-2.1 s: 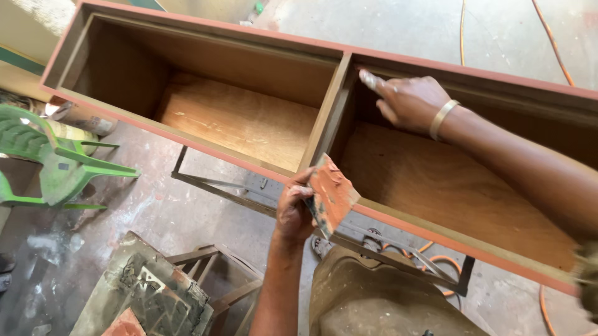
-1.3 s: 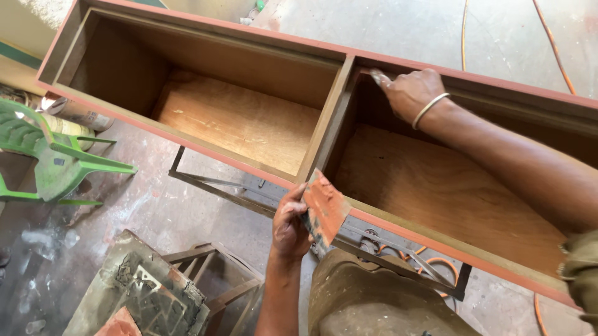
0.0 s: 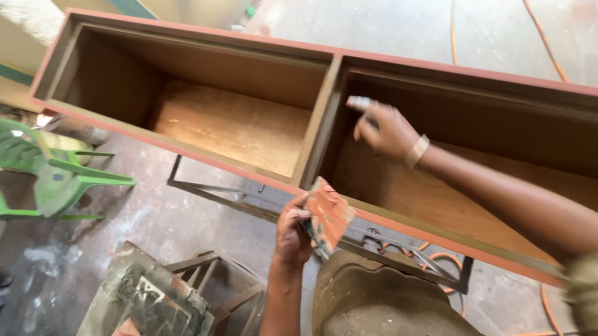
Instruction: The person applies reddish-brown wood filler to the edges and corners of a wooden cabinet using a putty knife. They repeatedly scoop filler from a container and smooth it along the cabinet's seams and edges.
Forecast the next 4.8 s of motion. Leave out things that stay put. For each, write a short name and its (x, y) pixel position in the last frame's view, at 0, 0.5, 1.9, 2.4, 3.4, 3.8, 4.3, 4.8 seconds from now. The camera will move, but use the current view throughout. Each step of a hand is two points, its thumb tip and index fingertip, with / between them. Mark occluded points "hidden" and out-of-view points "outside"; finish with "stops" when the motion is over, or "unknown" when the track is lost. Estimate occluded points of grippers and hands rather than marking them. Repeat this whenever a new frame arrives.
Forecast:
flat metal putty blade with reddish filler: (328, 216) (333, 200) (297, 136) (295, 137) (291, 138) (285, 136) (282, 163) (278, 181)
left hand: (304, 212)/(319, 189) (306, 190)/(320, 171) (270, 130)/(280, 117) (266, 132)/(280, 119) (263, 133)/(277, 118) (257, 133)/(270, 118) (253, 165)/(264, 148) (250, 187)/(258, 169)
right hand: (360, 120)/(343, 95) (383, 211)/(351, 191) (354, 171)/(332, 165) (333, 189)/(318, 186) (340, 184)/(321, 179) (341, 187)/(317, 183) (347, 188)/(338, 180) (348, 182)/(324, 181)

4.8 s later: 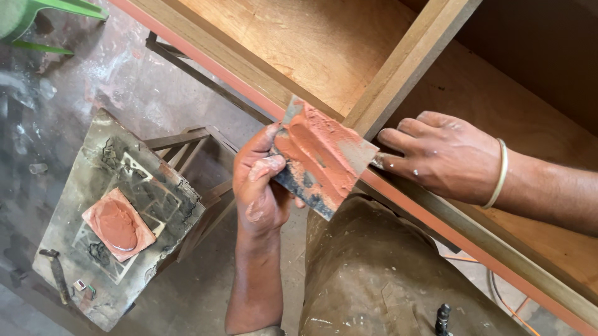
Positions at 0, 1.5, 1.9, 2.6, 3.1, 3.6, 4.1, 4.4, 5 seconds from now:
flat metal putty blade with reddish filler: (320, 156) (380, 212) (311, 161) (328, 191) (368, 216) (322, 201) (315, 196) (316, 198) (323, 200)
left hand: (276, 157)/(291, 122) (333, 197)/(364, 166) (277, 165)/(291, 131) (294, 184)/(311, 159) (332, 196)/(349, 169) (289, 195)/(299, 165) (286, 190)/(297, 158) (286, 194)/(305, 164) (292, 191)/(310, 166)
right hand: (415, 170)/(379, 155) (459, 199)/(417, 184) (436, 174)/(388, 155) (429, 162)/(390, 156) (442, 208)/(401, 192) (409, 162)/(373, 144) (392, 170)/(367, 148) (418, 180)/(387, 165) (411, 181)/(394, 171)

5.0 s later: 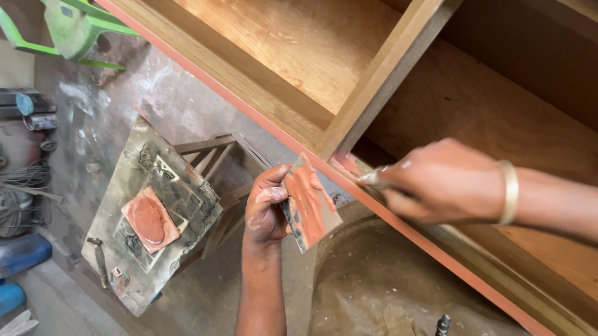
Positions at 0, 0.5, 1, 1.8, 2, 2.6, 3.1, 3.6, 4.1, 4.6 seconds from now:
flat metal putty blade with reddish filler: (309, 203) (307, 215) (305, 214) (371, 262) (398, 285) outside outside outside outside outside
left hand: (281, 193)/(299, 171) (279, 200)/(290, 177) (279, 204)/(301, 185) (340, 234)/(372, 216) (375, 257)/(412, 244) outside outside outside outside outside
right hand: (385, 188)/(373, 178) (388, 176)/(361, 143) (373, 180)/(344, 158) (448, 277)/(415, 247) outside/(480, 309) outside outside outside outside outside

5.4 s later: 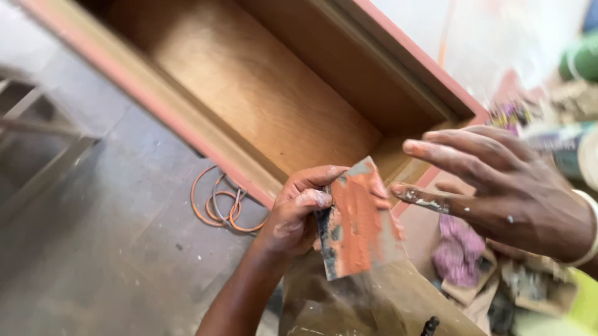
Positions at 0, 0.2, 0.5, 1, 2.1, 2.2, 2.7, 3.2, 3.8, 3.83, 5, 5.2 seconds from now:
flat metal putty blade with reddish filler: (360, 220) (382, 221) (359, 225) (274, 280) (425, 237) (437, 232) (432, 209) (419, 181) (399, 154) (408, 171) (420, 179) (426, 177)
left hand: (325, 196)/(352, 170) (337, 209)/(360, 176) (318, 225)/(335, 188) (266, 327)/(238, 309) (453, 268)/(416, 263) (465, 262)/(428, 260) (463, 238)/(436, 236) (446, 210)/(414, 219) (414, 196)/(380, 197) (421, 198)/(386, 200) (444, 202)/(403, 209) (450, 198)/(413, 201)
right hand: (449, 190)/(399, 180) (424, 210)/(391, 184) (402, 166)/(357, 176) (341, 157)/(315, 191) (282, 197)/(291, 234) (283, 203)/(293, 236) (275, 197)/(274, 209) (306, 167)/(301, 173) (348, 86)/(356, 140) (332, 104)/(342, 147) (300, 211)/(298, 246) (305, 214)/(304, 244)

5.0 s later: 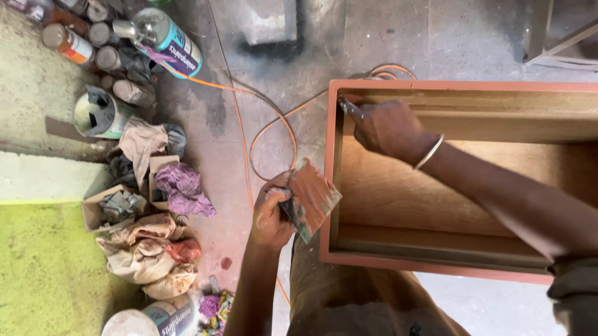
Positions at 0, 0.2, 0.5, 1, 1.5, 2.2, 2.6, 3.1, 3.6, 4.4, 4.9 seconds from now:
flat metal putty blade with reddish filler: (311, 199) (306, 204) (314, 205) (342, 213) (340, 161) (361, 157) (357, 153) (325, 170) (293, 225) (311, 219) (363, 251)
left hand: (287, 194)/(306, 173) (283, 200)/(302, 183) (288, 200)/(299, 181) (310, 196)/(327, 184) (308, 152)/(326, 136) (325, 140)/(348, 130) (321, 134)/(343, 123) (288, 167)/(306, 149) (256, 237)/(265, 206) (276, 232)/(286, 205) (331, 232)/(334, 214)
right hand: (362, 124)/(345, 99) (362, 123)/(347, 103) (366, 129)/(353, 122) (409, 222)/(385, 196) (390, 238)/(366, 218) (368, 265)/(375, 270) (358, 260)/(353, 262) (371, 244)/(358, 241) (394, 238)/(361, 234) (390, 233)/(349, 236) (453, 237)/(425, 229)

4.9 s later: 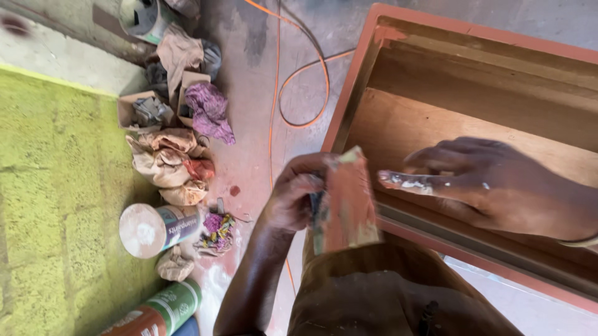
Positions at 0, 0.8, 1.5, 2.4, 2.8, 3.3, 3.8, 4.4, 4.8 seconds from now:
flat metal putty blade with reddish filler: (346, 203) (314, 154) (353, 221) (311, 151) (338, 110) (294, 80) (308, 128) (346, 146) (394, 82)
left hand: (319, 176)/(329, 161) (282, 149)/(294, 134) (325, 194)/(339, 176) (285, 139)/(300, 123) (307, 94)/(324, 75) (270, 71)/(303, 53) (298, 99)/(321, 97) (341, 108)/(363, 115) (374, 57)/(398, 58)
right hand: (444, 216)/(415, 198) (359, 144)/(353, 120) (412, 211)/(381, 177) (406, 129)/(391, 115) (382, 78)/(378, 62) (399, 52)/(387, 51) (383, 130)/(375, 90) (389, 178)/(372, 149) (483, 94)/(501, 80)

